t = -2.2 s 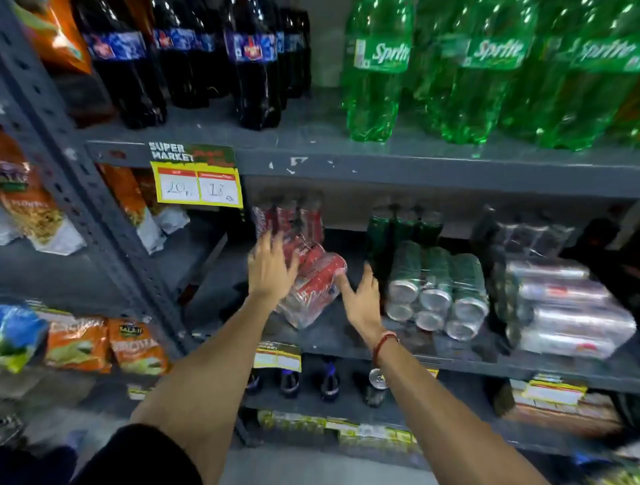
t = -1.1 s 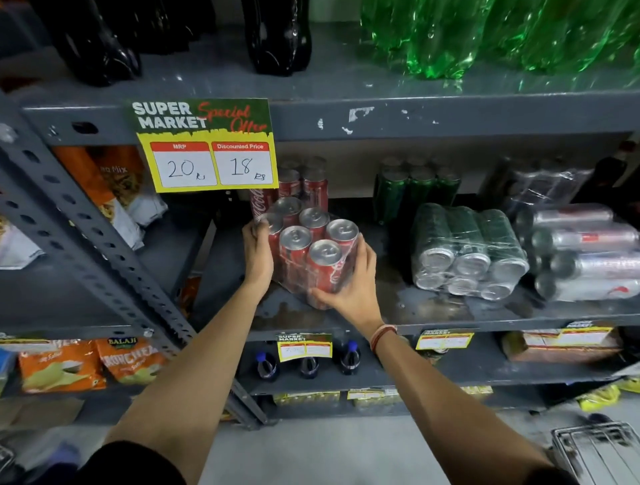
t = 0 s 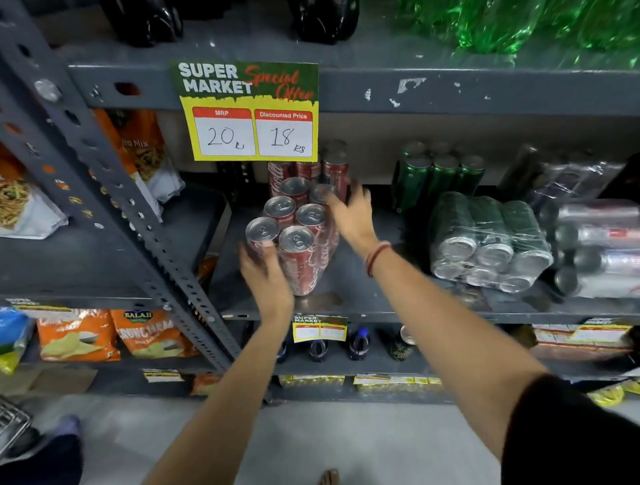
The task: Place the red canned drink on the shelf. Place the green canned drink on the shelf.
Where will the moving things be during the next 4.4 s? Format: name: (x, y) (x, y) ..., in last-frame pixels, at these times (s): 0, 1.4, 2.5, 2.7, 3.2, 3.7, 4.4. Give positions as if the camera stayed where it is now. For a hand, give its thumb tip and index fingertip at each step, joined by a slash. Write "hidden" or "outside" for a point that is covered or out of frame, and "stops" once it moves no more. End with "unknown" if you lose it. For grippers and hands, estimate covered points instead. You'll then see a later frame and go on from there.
six-pack of green cans: (488, 243) (487, 242) (471, 237) (478, 238) (471, 240) (458, 236) (462, 240)
left hand: (270, 239)/(246, 241) (480, 228)/(442, 211) (454, 263)/(420, 237) (501, 272)/(467, 255) (438, 224)/(453, 228) (505, 244)/(436, 257) (427, 219)/(433, 225)
right hand: (318, 191)/(335, 185) (522, 226)/(540, 236) (540, 233)/(529, 212) (545, 195)/(507, 198) (524, 256)/(505, 255) (481, 191)/(472, 188) (514, 241)/(522, 230)

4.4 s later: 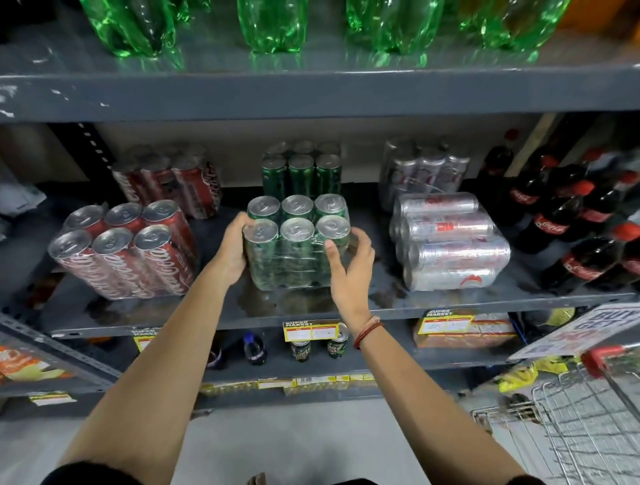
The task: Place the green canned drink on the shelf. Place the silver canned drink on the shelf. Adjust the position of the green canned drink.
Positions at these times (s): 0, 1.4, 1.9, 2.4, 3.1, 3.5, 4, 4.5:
six-pack of silver Diet Coke cans: (449, 241) (455, 233) (446, 235) (440, 235) (431, 234) (425, 235) (434, 253) (438, 256)
left hand: (255, 222)/(260, 228) (467, 167)/(434, 171) (408, 191)/(408, 194) (417, 217)/(428, 220) (448, 274)/(407, 233) (423, 277)/(395, 250) (432, 298)/(402, 266) (434, 303)/(406, 271)
right hand: (328, 241)/(348, 229) (493, 240)/(519, 226) (500, 226)/(522, 213) (486, 238)/(490, 224) (510, 220)/(485, 219) (459, 275)/(480, 244) (474, 300)/(491, 265) (478, 304)/(495, 271)

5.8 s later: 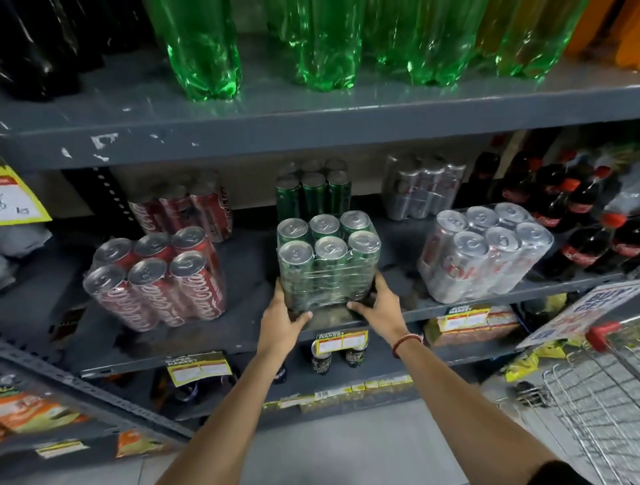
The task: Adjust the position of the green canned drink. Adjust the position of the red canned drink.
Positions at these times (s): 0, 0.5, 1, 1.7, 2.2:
six-pack of red Coca-Cola cans: (160, 279) (160, 279) (160, 279) (193, 275) (200, 282)
six-pack of green cans: (328, 262) (336, 275) stops
left hand: (312, 312)/(279, 276) (312, 325)/(282, 290) (290, 320)/(273, 296) (133, 315)/(130, 307) (160, 345)/(128, 311)
right hand: (347, 305)/(367, 269) (355, 318)/(377, 285) (354, 321)/(378, 302) (197, 322)/(222, 280) (204, 332)/(222, 294)

